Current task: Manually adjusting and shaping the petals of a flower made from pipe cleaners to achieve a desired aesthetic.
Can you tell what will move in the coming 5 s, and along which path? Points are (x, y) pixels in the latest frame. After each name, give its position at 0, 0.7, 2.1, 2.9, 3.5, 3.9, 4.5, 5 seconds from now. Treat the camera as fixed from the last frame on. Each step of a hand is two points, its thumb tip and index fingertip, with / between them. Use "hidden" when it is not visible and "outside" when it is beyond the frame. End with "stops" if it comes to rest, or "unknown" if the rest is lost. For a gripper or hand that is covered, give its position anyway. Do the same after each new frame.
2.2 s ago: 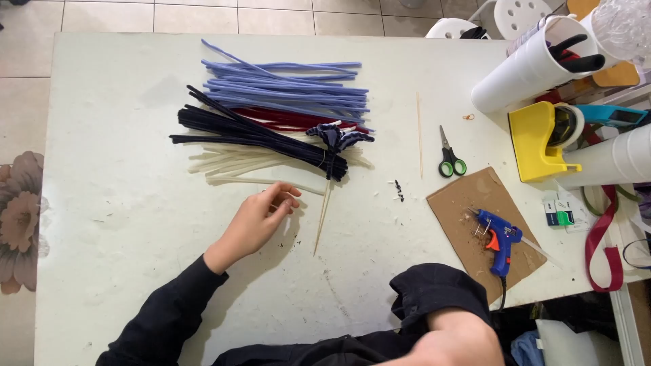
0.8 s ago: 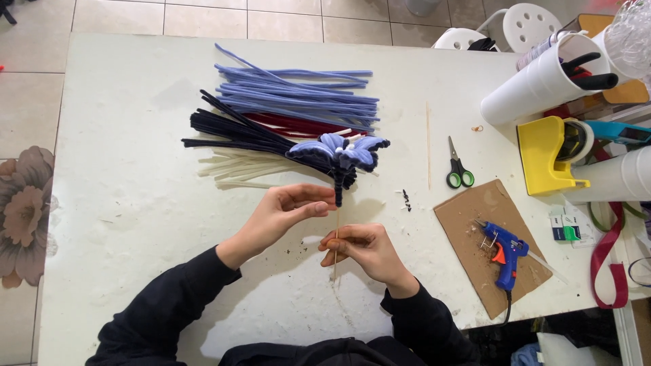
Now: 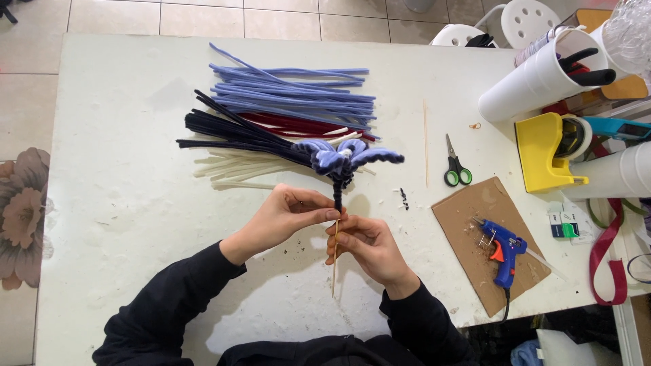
blue pipe cleaner flower on a wooden stick: (343, 160) (345, 158) (350, 150) (344, 145) (341, 140) (335, 149) (340, 151) (332, 154)
left hand: (338, 216)/(344, 210) (339, 211)/(342, 202) (338, 200)/(342, 188) (338, 199)/(339, 186) (332, 202)/(329, 174) (331, 194)/(341, 184) (351, 198)/(342, 183) (350, 199)/(343, 195)
right hand: (337, 236)/(329, 232) (331, 227)/(333, 219) (331, 208)/(337, 204) (326, 207)/(335, 204) (321, 209)/(327, 206) (317, 219)/(322, 212) (328, 207)/(333, 208) (337, 217)/(327, 212)

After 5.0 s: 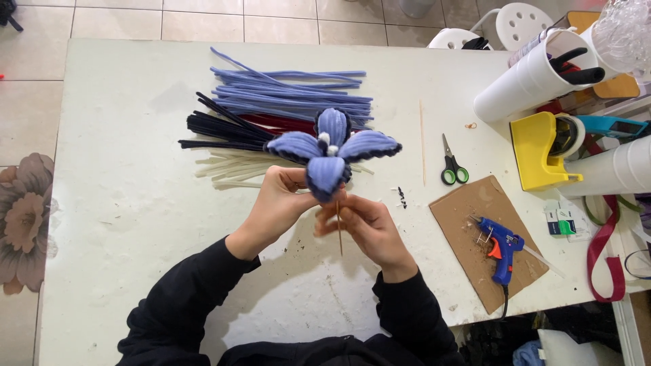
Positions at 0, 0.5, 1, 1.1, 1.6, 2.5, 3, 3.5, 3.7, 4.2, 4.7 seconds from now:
blue pipe cleaner flower on a wooden stick: (330, 150) (347, 141) (349, 139) (349, 139) (344, 133) (342, 136) (345, 134) (342, 130) (345, 136) (342, 138) (340, 143)
left hand: (347, 194)/(341, 189) (348, 188)/(341, 176) (350, 181)/(341, 174) (350, 180)/(341, 176) (354, 188)/(343, 166) (337, 183)/(339, 172) (347, 185)/(340, 169) (344, 195)/(327, 150) (321, 166)/(325, 152) (334, 178)/(341, 161) (341, 176)/(340, 167)
right hand: (335, 212)/(325, 208) (329, 203)/(327, 197) (337, 197)/(332, 188) (338, 196)/(332, 187) (332, 191)/(327, 188) (329, 212)/(329, 199) (333, 198)/(335, 194) (332, 199)/(332, 195) (331, 198)/(337, 191) (324, 202)/(332, 193) (321, 207)/(328, 196)

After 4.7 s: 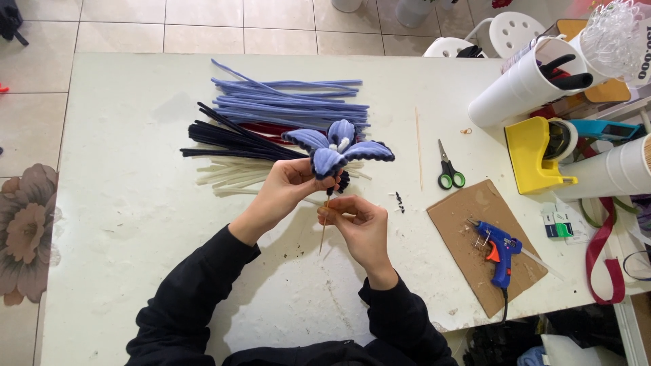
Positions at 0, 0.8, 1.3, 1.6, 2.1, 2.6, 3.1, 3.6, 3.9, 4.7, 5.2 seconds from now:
blue pipe cleaner flower on a wooden stick: (337, 149) (342, 199) (354, 215) (359, 220) (357, 217) (348, 215) (346, 214) (343, 214) (344, 212) (355, 199) (351, 236)
left hand: (338, 182)/(337, 173) (330, 220)/(334, 180) (331, 220)/(340, 180) (311, 224)/(313, 213) (320, 216)/(325, 225) (314, 206)/(320, 215) (305, 195)/(320, 201) (315, 202)/(312, 200) (314, 206)/(314, 201) (333, 227)/(340, 185) (342, 238)/(357, 215)
right hand: (319, 213)/(326, 202) (328, 209)/(335, 212) (332, 209)/(337, 210) (349, 218)/(352, 218) (359, 227)/(363, 227) (368, 240)/(371, 238) (371, 243)/(374, 240) (370, 243)/(373, 239) (368, 245)/(371, 240) (374, 246)/(378, 239) (376, 261)/(380, 253)

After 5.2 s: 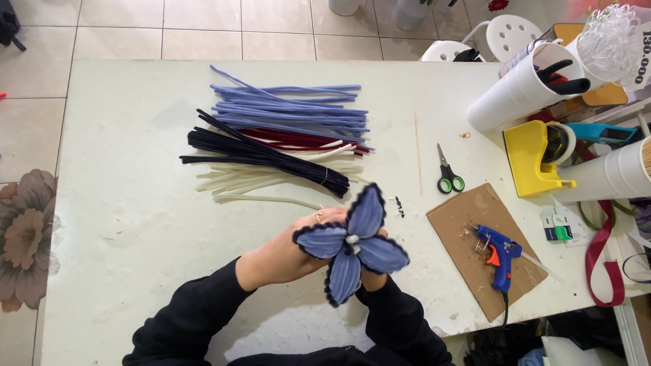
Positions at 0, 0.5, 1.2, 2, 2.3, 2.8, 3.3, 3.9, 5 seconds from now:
blue pipe cleaner flower on a wooden stick: (352, 243) (352, 242) (350, 246) (345, 251) (346, 250) (347, 239) (344, 199) (352, 239) (353, 239)
left hand: (344, 247)/(359, 225) (333, 250)/(353, 223) (345, 255)/(356, 220) (341, 253)/(353, 231) (337, 244)/(346, 236) (338, 237)/(344, 232) (296, 246)/(308, 189) (330, 240)/(340, 227) (334, 235)/(331, 240)
right hand: (377, 266)/(381, 258) (358, 243)/(363, 235) (357, 241)/(362, 230) (354, 249)/(358, 242) (355, 257)/(359, 249) (352, 260)/(358, 250) (353, 218)/(356, 218) (345, 223)/(350, 205) (352, 217)/(331, 213)

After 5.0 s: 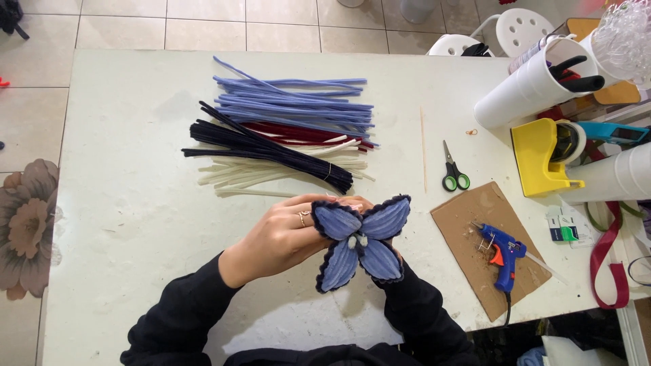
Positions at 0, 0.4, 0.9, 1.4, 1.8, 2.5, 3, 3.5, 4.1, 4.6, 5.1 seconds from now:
blue pipe cleaner flower on a wooden stick: (358, 239) (358, 234) (349, 237) (334, 229) (333, 230) (348, 229) (323, 217) (315, 257) (317, 274) (317, 281) (325, 264)
left hand: (339, 235)/(336, 240) (335, 230)/(335, 236) (327, 237)/(341, 217) (321, 232)/(323, 218) (325, 217)/(330, 215) (325, 240)/(333, 208) (311, 226)/(308, 215) (298, 247)/(310, 249) (303, 258)/(317, 266) (306, 264)/(319, 272) (306, 258)/(319, 255)
right hand: (357, 216)/(335, 211) (354, 208)/(335, 199) (345, 201)/(330, 185) (322, 209)/(313, 187) (328, 231)/(336, 191) (348, 224)/(335, 212) (328, 219)/(324, 179) (402, 221)/(363, 222) (370, 266)/(367, 276) (372, 256)/(359, 266) (399, 247)/(388, 229)

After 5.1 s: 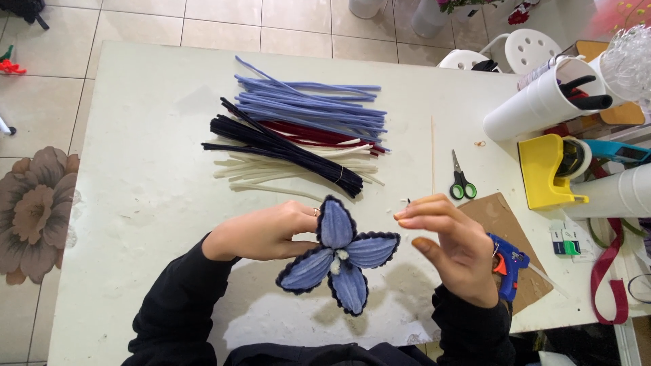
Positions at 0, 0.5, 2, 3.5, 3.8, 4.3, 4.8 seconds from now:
blue pipe cleaner flower on a wooden stick: (339, 256) (341, 272) (331, 221) (343, 213) (345, 219) (347, 230) (348, 224)
left hand: (321, 249)/(333, 248) (309, 264)/(340, 266) (314, 225)/(343, 211) (317, 209)/(341, 205) (318, 212)/(339, 211) (313, 219)/(344, 217) (311, 215)/(340, 213)
right hand: (415, 240)/(404, 224) (376, 207)/(347, 210) (392, 229)/(371, 248) (384, 249)/(370, 242) (375, 234)/(361, 230) (366, 236)/(356, 224) (365, 232)/(370, 227)

